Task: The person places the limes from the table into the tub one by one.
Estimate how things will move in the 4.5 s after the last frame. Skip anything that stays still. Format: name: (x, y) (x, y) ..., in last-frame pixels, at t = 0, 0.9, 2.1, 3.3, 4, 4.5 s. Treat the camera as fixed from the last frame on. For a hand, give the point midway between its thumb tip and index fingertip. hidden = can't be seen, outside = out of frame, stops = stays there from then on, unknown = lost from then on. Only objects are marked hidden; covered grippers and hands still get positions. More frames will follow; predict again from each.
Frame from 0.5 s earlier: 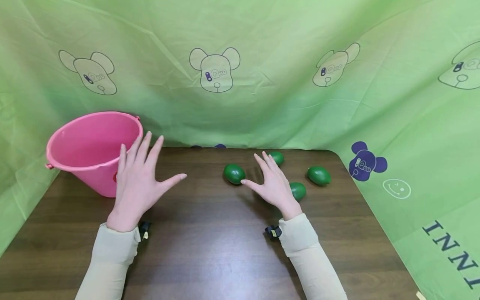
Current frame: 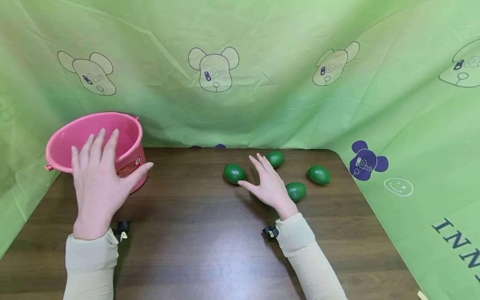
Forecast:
pink plastic bucket: (97, 154) (97, 154) (98, 153) (121, 149) (143, 151) (154, 153)
green lime: (234, 174) (234, 174) (239, 169) (249, 159) (257, 153) (262, 148)
left hand: (148, 149) (133, 155) (134, 161) (154, 161) (169, 168) (178, 173)
right hand: (257, 168) (248, 170) (251, 168) (261, 159) (269, 153) (277, 148)

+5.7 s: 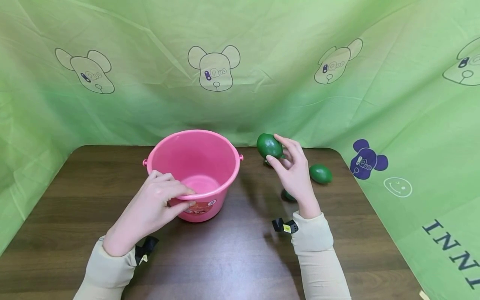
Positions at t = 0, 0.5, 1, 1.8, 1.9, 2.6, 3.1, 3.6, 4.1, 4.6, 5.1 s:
pink plastic bucket: (194, 174) (206, 180) (217, 191) (220, 195) stops
left hand: (206, 203) (216, 213) (225, 223) (235, 242) (234, 239) (212, 196) (206, 194) (206, 192) unknown

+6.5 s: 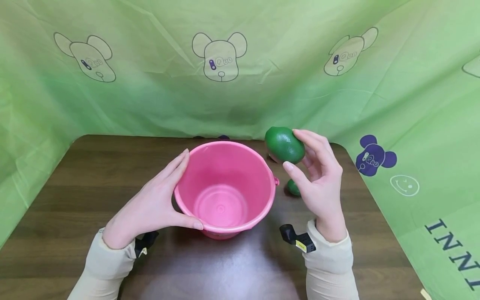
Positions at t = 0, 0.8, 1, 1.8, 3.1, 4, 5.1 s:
green lime: (284, 145) (280, 151) (277, 154) (262, 163) (238, 188) (236, 194) (211, 201)
right hand: (303, 149) (297, 155) (295, 157) (278, 165) (251, 190) (248, 195) (249, 188)

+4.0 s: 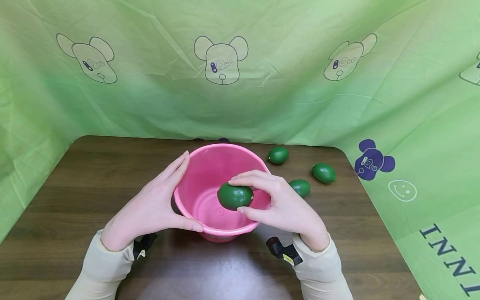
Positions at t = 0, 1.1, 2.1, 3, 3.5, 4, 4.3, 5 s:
green lime: (235, 196) (211, 204) stops
right hand: (248, 198) (250, 190) (294, 158) (310, 149) (316, 146) (319, 147) (317, 151) (310, 163)

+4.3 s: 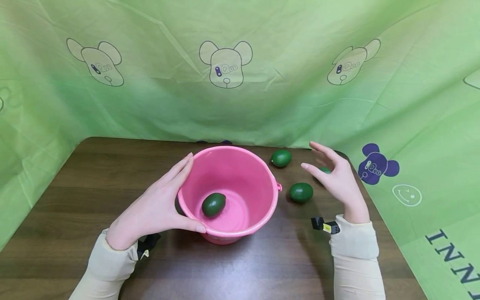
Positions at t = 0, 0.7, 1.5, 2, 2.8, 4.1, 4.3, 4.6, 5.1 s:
green lime: (301, 193) (301, 193) (301, 193) (301, 193) (300, 193) (301, 179) (301, 176) (302, 173) (301, 171)
right hand: (320, 154) (313, 166) (310, 180) (310, 185) (307, 189) (308, 176) (309, 172) (310, 170) (309, 167)

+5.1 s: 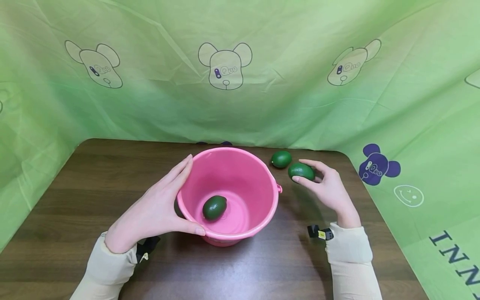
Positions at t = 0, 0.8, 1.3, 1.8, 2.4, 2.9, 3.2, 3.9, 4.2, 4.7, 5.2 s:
green lime: (301, 172) (298, 171) (302, 168) (303, 169) (301, 170) (298, 170) (298, 169) (290, 169) (287, 170) (282, 172) (278, 176)
right hand: (310, 169) (308, 167) (312, 165) (313, 167) (309, 168) (306, 168) (305, 167) (298, 170) (295, 170) (292, 173) (287, 176)

